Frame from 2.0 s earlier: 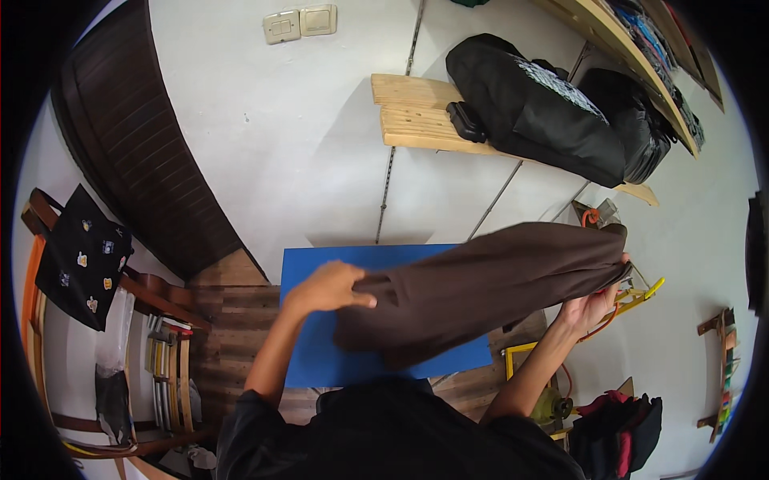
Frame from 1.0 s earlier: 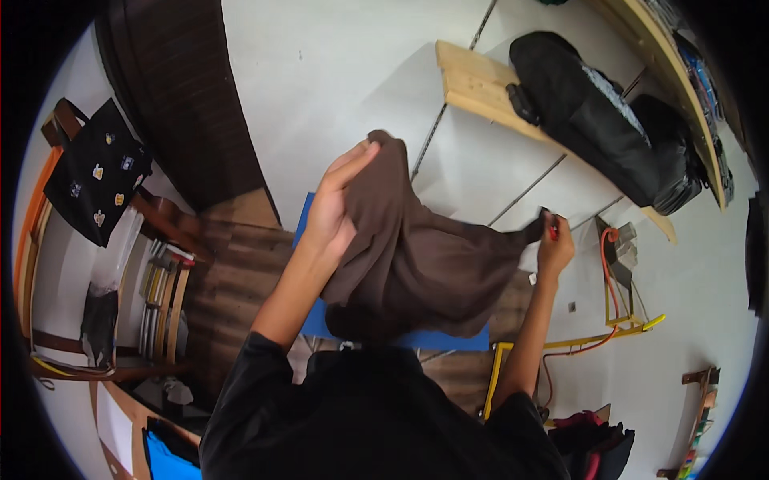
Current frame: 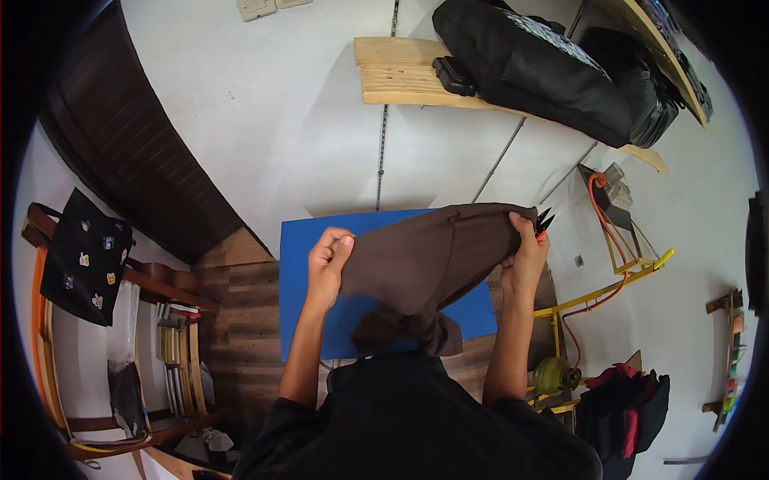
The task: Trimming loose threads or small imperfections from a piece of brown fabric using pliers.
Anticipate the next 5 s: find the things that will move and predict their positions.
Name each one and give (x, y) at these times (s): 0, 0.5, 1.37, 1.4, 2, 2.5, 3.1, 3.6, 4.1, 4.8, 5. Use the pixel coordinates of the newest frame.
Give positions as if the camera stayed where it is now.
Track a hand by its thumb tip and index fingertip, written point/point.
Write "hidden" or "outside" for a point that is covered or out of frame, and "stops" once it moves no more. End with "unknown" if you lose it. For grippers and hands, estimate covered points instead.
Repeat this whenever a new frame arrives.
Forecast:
brown fabric garment: (427, 264) (441, 260) (434, 295) (435, 296) (434, 293) (443, 291) (458, 293) (472, 282) stops
red-handled thread snips: (542, 226) (565, 241) (476, 239) (480, 240) (487, 227) (470, 226) (496, 248) (494, 299) (499, 297) (504, 299) (505, 296)
left hand: (353, 239)/(355, 245) (365, 232)/(358, 203) (445, 236)/(444, 213) (443, 237)/(442, 214) (416, 289)/(399, 276) (431, 328)/(425, 327) (447, 307)/(455, 297) (468, 309)/(476, 292) (471, 313)/(476, 288) stops
right hand: (517, 213)/(517, 223) (551, 227)/(542, 237) (446, 237)/(449, 225) (449, 236)/(452, 227) (453, 220)/(455, 219) (439, 227)/(443, 227) (497, 253)/(487, 255) (481, 307)/(497, 297) (485, 304)/(502, 296) (494, 303)/(508, 300) (494, 298)/(507, 297)

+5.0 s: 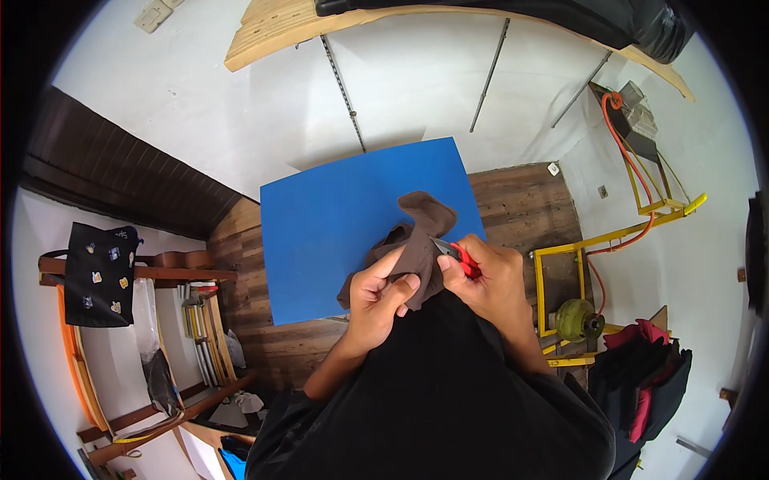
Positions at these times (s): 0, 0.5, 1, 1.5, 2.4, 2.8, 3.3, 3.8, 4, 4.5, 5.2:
brown fabric garment: (416, 242) (410, 236) (413, 239) (412, 253) (416, 256) (413, 252) (410, 247) (415, 235) (415, 229) (422, 217) (422, 229)
red-handled thread snips: (458, 256) (449, 243) (450, 249) (445, 260) (435, 281) (434, 276) (440, 268) (437, 260) (437, 254) (442, 241) (480, 216)
left hand: (414, 278)/(421, 241) (412, 269)/(417, 231) (407, 270)/(416, 235) (408, 285)/(416, 250) (394, 275)/(409, 272) (398, 276)/(410, 265) (394, 267)/(408, 256) (400, 257)/(412, 248) (404, 251)/(416, 243) (413, 239)/(423, 232) (404, 237)/(417, 231)
right hand: (441, 260)/(462, 257) (430, 250)/(453, 241) (433, 256)/(454, 248) (425, 268)/(450, 263) (416, 288)/(442, 281) (415, 283)/(443, 277) (423, 275)/(445, 266) (421, 267)/(443, 258) (422, 261)/(445, 254) (426, 247)/(453, 245) (473, 215)/(466, 228)

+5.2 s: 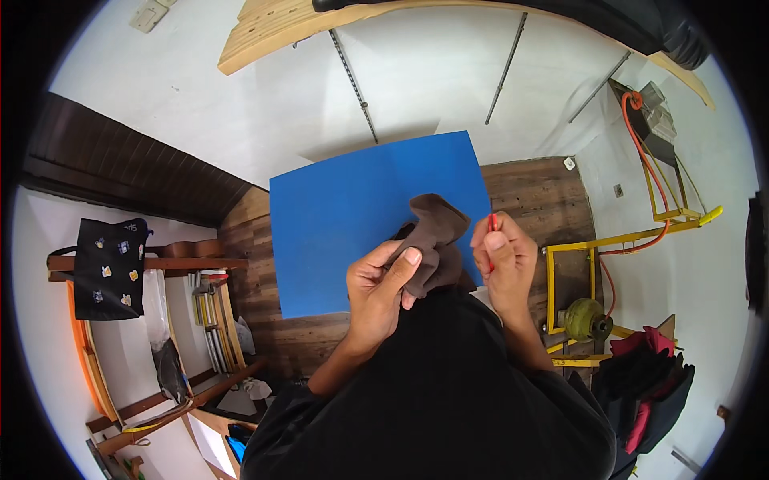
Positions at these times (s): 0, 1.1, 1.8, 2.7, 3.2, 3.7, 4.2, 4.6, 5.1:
brown fabric garment: (430, 242) (381, 300) (394, 296) (389, 286) (390, 290) (394, 289) (405, 286) (410, 282) (413, 281)
red-handled thread snips: (491, 232) (437, 270) (438, 306) (431, 301) (441, 301) (435, 304) (448, 300) (454, 297) (455, 294)
left hand: (411, 252)/(425, 244) (380, 320)/(394, 326) (398, 320)/(403, 335) (397, 320)/(412, 302) (394, 317)/(407, 311) (396, 317)/(415, 309) (410, 314)/(421, 304) (407, 304)/(422, 294) (412, 305)/(426, 293)
right hand: (483, 231)/(476, 242) (417, 289)/(430, 269) (422, 319)/(449, 301) (416, 313)/(443, 298) (423, 310)/(449, 299) (421, 314)/(453, 302) (431, 304)/(461, 297) (434, 305)/(465, 294) (438, 301)/(466, 293)

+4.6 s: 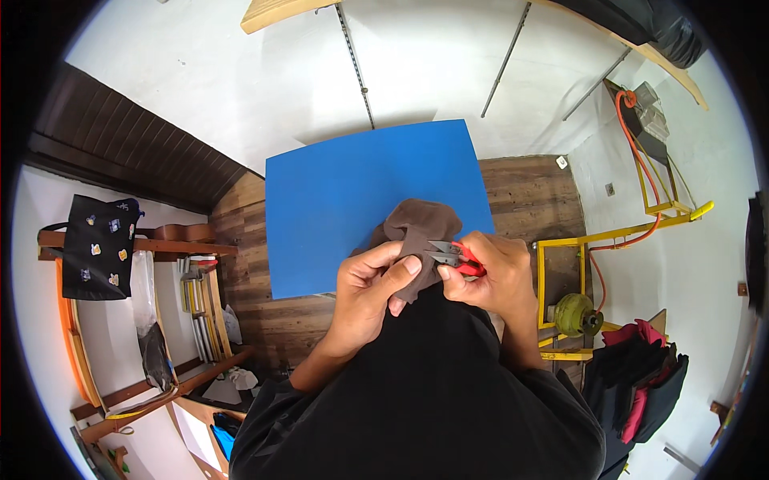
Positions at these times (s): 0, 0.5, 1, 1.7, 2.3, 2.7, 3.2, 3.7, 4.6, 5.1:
brown fabric garment: (416, 238) (419, 236) (415, 236) (418, 237) (420, 239) (417, 241) (422, 245) (422, 241) (439, 233) (430, 252)
red-handled thread snips: (458, 257) (459, 254) (461, 257) (467, 255) (470, 258) (462, 258) (496, 237) (473, 255) (521, 207) (500, 225)
left hand: (413, 260)/(427, 251) (418, 260)/(431, 249) (412, 262)/(427, 249) (415, 261)/(429, 251) (415, 263)/(430, 252) (413, 268)/(426, 254) (416, 269)/(430, 254) (414, 266)/(430, 251) (424, 244)/(441, 226) (395, 253)/(409, 253)
right hand: (439, 264)/(469, 255) (442, 260)/(470, 254) (442, 264)/(470, 258) (445, 260)/(471, 256) (449, 260)/(475, 253) (442, 266)/(468, 259) (469, 248)/(485, 246) (436, 256)/(453, 235) (495, 203)/(482, 200) (474, 224)/(475, 215)

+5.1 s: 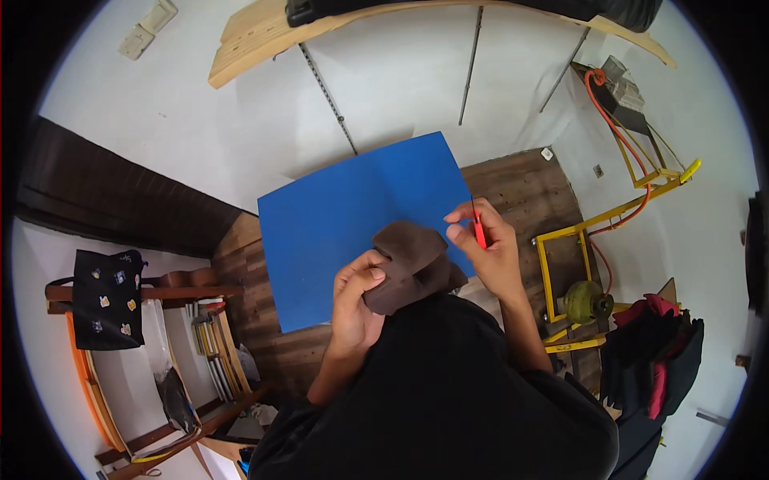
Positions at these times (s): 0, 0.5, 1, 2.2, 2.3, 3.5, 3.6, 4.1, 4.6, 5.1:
brown fabric garment: (411, 264) (402, 264) (410, 250) (356, 254) (357, 254) (382, 272) (382, 274) (368, 284) (366, 285) (360, 279)
red-handled thread snips: (478, 227) (522, 211) (453, 243) (413, 159) (415, 160) (404, 220) (404, 223) (407, 255) (404, 261) (392, 275)
left hand: (378, 269)/(391, 268) (360, 276)/(373, 272) (391, 244)/(409, 210) (327, 136)/(315, 102) (326, 140)/(314, 107) (372, 250)/(374, 254) (371, 254)/(376, 256) (362, 271)/(373, 250) (358, 278)/(381, 245) (304, 248)/(378, 233)
right hand: (453, 230)/(452, 221) (486, 204)/(496, 202) (418, 252)/(422, 236) (365, 167)/(374, 161) (368, 167)/(375, 162) (379, 226)/(389, 214) (378, 229)/(387, 216) (400, 267)/(407, 242) (392, 267)/(404, 251) (382, 286)/(389, 267)

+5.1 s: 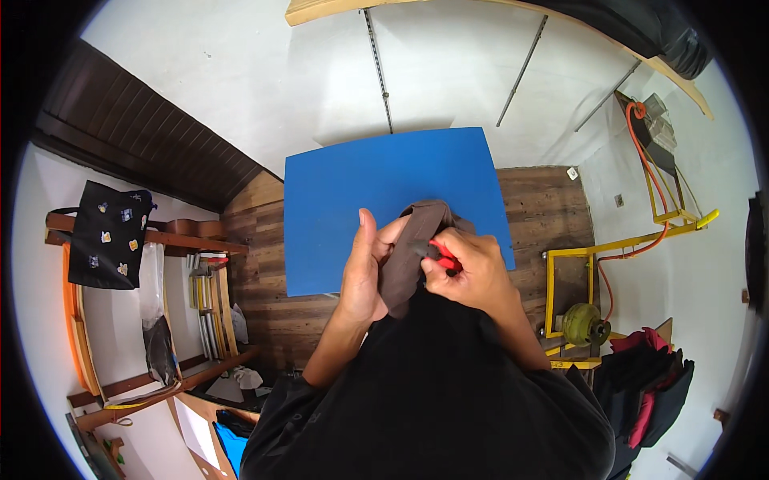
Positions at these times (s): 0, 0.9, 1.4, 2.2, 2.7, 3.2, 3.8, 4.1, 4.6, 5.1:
brown fabric garment: (408, 252) (441, 233) (440, 238) (441, 245) (444, 231) (445, 229) (469, 238) (472, 240) (449, 258) (440, 257)
red-handled thread snips: (437, 254) (465, 220) (476, 214) (464, 246) (461, 249) (471, 248) (505, 215) (532, 223) (491, 248) (472, 252)
left hand: (358, 210)/(433, 211) (427, 209)/(452, 195) (435, 257)/(445, 227) (428, 236)/(445, 202) (431, 252)/(434, 188) (419, 254)/(415, 180) (456, 241)/(434, 160) (467, 260)/(448, 245) (447, 237)/(449, 256) (435, 232)/(445, 248)
right hand: (424, 264)/(436, 246) (439, 219)/(450, 222) (457, 222)/(471, 220) (452, 259)/(466, 252) (450, 261)/(465, 255) (458, 259)/(475, 248) (481, 217)/(482, 226) (507, 216)/(504, 224) (480, 253)/(491, 254) (457, 258)/(475, 259)

